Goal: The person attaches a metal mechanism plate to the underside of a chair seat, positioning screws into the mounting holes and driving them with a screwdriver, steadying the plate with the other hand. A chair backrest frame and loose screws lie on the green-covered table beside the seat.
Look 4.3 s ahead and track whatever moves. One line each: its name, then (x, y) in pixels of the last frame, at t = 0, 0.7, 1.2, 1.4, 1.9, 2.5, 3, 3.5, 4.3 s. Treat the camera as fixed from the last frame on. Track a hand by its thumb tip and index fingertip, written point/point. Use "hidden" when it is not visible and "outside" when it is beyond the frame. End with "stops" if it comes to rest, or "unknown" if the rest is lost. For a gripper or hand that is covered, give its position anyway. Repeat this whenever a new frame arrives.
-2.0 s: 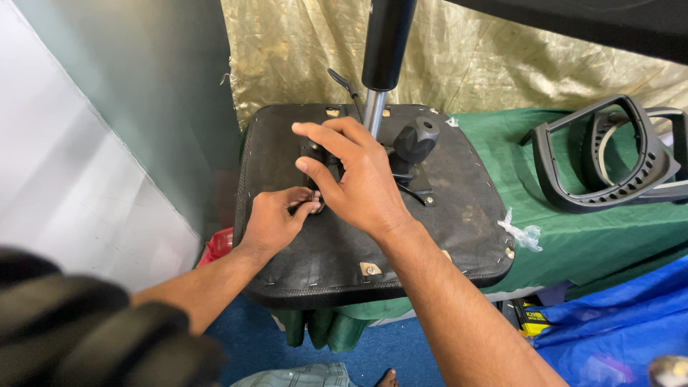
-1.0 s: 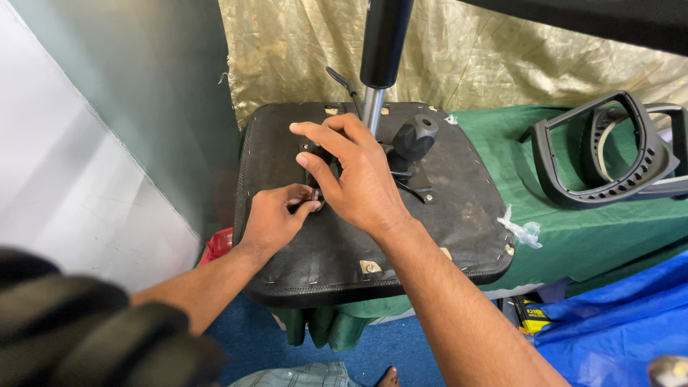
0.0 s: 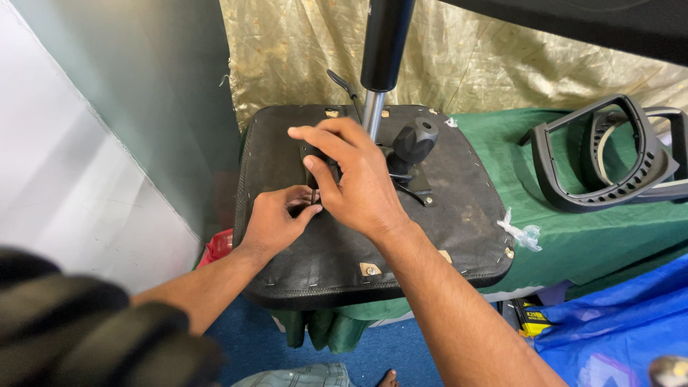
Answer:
right hand: (310, 161)/(294, 131) (306, 164)/(300, 130) (312, 161)/(300, 122) (307, 164)/(307, 131) (316, 159)/(302, 116) (313, 159)/(297, 122) (310, 150)/(308, 117) (313, 150)/(309, 123) (323, 154)/(321, 114)

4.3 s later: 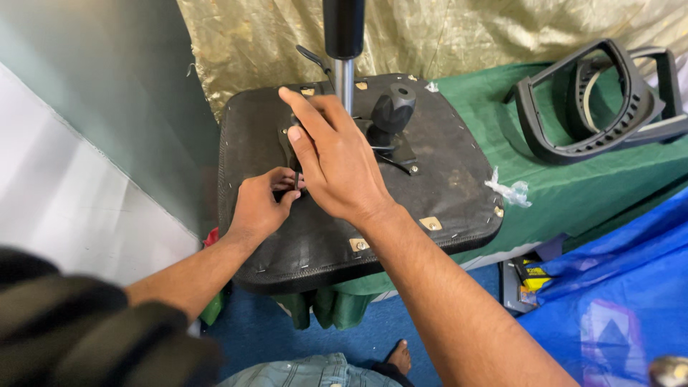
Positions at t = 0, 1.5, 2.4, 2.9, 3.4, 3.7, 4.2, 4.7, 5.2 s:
black-handled screwdriver: (295, 146) (302, 144) (309, 146) (306, 146) (299, 145) (306, 147) (300, 147) (289, 145) (302, 145)
right hand: (294, 132)/(286, 88) (307, 124)/(293, 79) (301, 133)/(304, 99) (300, 129)/(290, 100) (304, 135)/(285, 90) (299, 130)/(303, 102) (301, 126)/(292, 86) (291, 138)/(268, 88) (306, 128)/(300, 69)

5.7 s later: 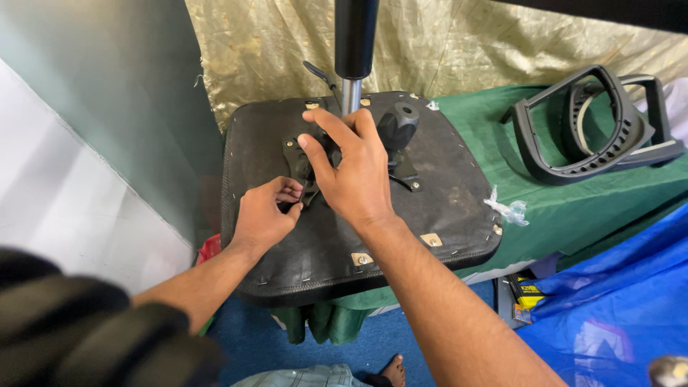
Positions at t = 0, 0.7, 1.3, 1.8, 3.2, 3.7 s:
right hand: (309, 143)/(313, 114) (299, 139)/(304, 112) (305, 141)/(309, 113) (290, 146)/(288, 115) (297, 153)/(301, 127) (299, 145)/(291, 109)

